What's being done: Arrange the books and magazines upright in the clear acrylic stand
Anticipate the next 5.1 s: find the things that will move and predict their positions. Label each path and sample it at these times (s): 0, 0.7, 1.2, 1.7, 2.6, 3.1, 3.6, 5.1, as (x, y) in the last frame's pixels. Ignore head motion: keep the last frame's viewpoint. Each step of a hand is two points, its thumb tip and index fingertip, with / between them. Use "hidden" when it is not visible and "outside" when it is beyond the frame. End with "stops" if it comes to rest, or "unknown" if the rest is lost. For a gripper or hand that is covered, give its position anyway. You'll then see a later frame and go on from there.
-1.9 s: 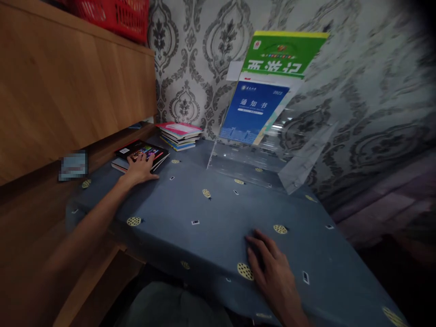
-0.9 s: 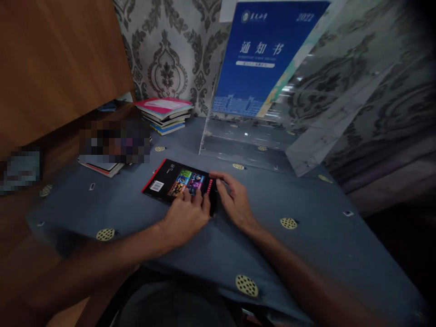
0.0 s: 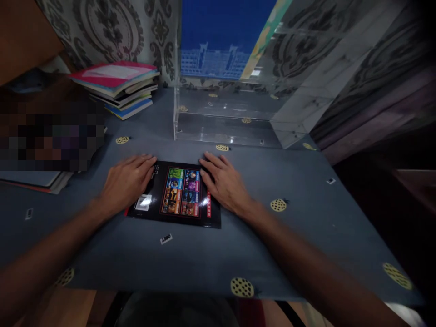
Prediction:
red and black folk culture book: (176, 193) (176, 192) (176, 191) (179, 210) (173, 218) (180, 196) (185, 208) (186, 203)
left hand: (153, 168)/(157, 160) (153, 167)/(158, 160) (153, 169)/(158, 160) (163, 198)/(171, 183) (178, 253)/(182, 233) (176, 185)/(157, 200) (175, 174)/(163, 184) (173, 177)/(180, 167)
right hand: (201, 171)/(196, 162) (165, 182)/(160, 167) (198, 225)/(196, 185) (209, 248)/(202, 206) (203, 256)/(190, 228) (212, 211)/(206, 201) (209, 173)/(212, 163) (214, 179)/(206, 165)

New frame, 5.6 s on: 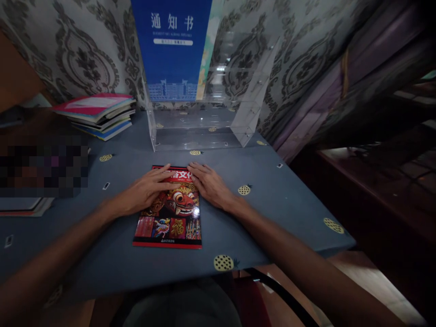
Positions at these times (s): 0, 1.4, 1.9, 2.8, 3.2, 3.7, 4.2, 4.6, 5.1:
red and black folk culture book: (170, 203) (168, 193) stops
left hand: (160, 187)/(179, 187) (155, 181)/(160, 170) (155, 181)/(160, 170) (155, 182)/(160, 170) (156, 182)/(160, 175) (150, 194)/(155, 196) (145, 192)/(161, 182) (174, 170)/(179, 167) (176, 167)/(181, 165)
right hand: (191, 177)/(185, 168) (179, 187)/(172, 171) (174, 236)/(162, 215) (191, 272)/(178, 225) (199, 246)/(185, 209) (134, 183)/(131, 172) (171, 175)/(170, 161) (178, 174)/(175, 160) (189, 213)/(181, 188)

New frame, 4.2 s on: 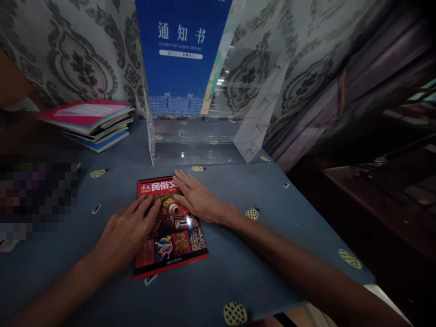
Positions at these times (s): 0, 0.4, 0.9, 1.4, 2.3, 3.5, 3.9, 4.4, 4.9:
red and black folk culture book: (168, 222) (168, 220) (166, 221) (166, 221) (165, 217) (138, 186) (151, 197) (163, 223) (161, 221)
left hand: (141, 217)/(160, 203) (175, 192)/(180, 187) (177, 187)/(181, 184) (153, 189)/(155, 176) (145, 191)/(155, 189) (80, 165)/(116, 158) (115, 202)/(134, 191) (130, 231)/(156, 221) (125, 228)/(150, 217)
right hand: (171, 197)/(169, 178) (178, 195)/(175, 177) (192, 247)/(183, 215) (198, 258)/(185, 245) (193, 244)/(183, 214) (161, 210)/(155, 195) (172, 199)/(162, 192) (181, 200)/(160, 196) (156, 198)/(145, 185)

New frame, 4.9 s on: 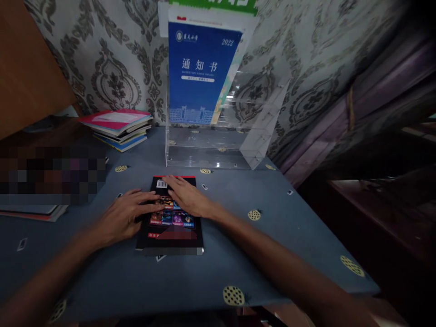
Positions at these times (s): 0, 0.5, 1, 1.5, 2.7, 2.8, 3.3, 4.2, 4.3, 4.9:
red and black folk culture book: (172, 212) (173, 212) (174, 210) (173, 213) (173, 217) (173, 218) (179, 208) (169, 161) stops
left hand: (142, 214)/(163, 207) (147, 212)/(165, 204) (187, 240)/(201, 229) (153, 241)/(175, 231) (144, 222)/(175, 223) (144, 221)/(175, 221) (153, 208)/(168, 201) (146, 149)/(149, 173) (147, 149)/(148, 174) (156, 150)/(151, 171)
right hand: (169, 191)/(160, 180) (194, 185)/(182, 177) (193, 186)/(183, 176) (188, 193)/(180, 183) (198, 283)/(180, 235) (198, 281)/(181, 234) (204, 261)/(190, 217) (189, 171)/(183, 167) stops

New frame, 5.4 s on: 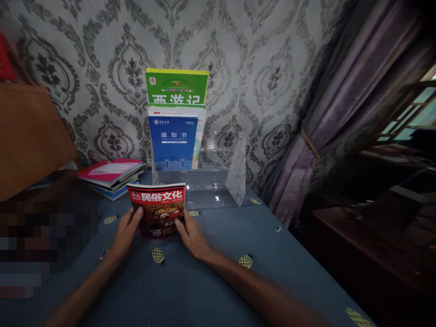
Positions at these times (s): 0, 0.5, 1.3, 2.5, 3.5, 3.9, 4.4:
red and black folk culture book: (159, 210) (159, 209) (172, 168) (173, 150) (175, 165) stops
left hand: (144, 206)/(150, 206) (145, 207)/(150, 205) (158, 164)/(163, 168) (157, 144)/(160, 155) (159, 159)/(156, 161) (154, 161)/(154, 159) (154, 164)/(154, 161)
right hand: (175, 219)/(171, 213) (175, 219)/(171, 213) (188, 180)/(185, 173) (187, 160)/(187, 161) (187, 171)/(188, 169) (189, 172)/(190, 167) (189, 171)/(191, 166)

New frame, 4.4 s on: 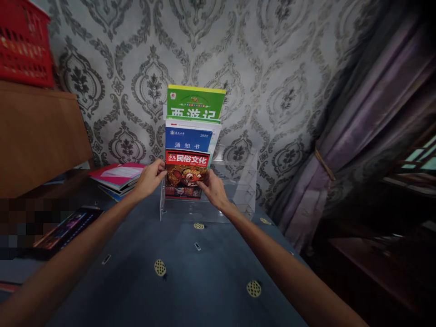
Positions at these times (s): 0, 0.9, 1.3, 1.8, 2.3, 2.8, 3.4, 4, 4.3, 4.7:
dark blue and black book: (52, 227) (52, 227) (52, 227) (52, 227) (52, 227) (52, 227) (44, 230) (48, 237) (62, 252) (137, 304)
left hand: (165, 172)/(165, 169) (166, 168)/(164, 172) (166, 166)/(163, 172) (165, 169)/(162, 173) (165, 172)/(163, 175) (163, 177)/(164, 179) (94, 208)/(91, 204) (73, 221)/(62, 229) (99, 246)/(89, 245) (156, 314)/(149, 278)
right hand: (198, 182)/(201, 177) (198, 181)/(201, 175) (202, 176)/(202, 173) (201, 176)/(202, 177) (202, 178)/(202, 177) (202, 182)/(202, 180) (193, 217)/(190, 209) (179, 237)/(173, 233) (179, 237)/(172, 236) (177, 240)/(170, 239)

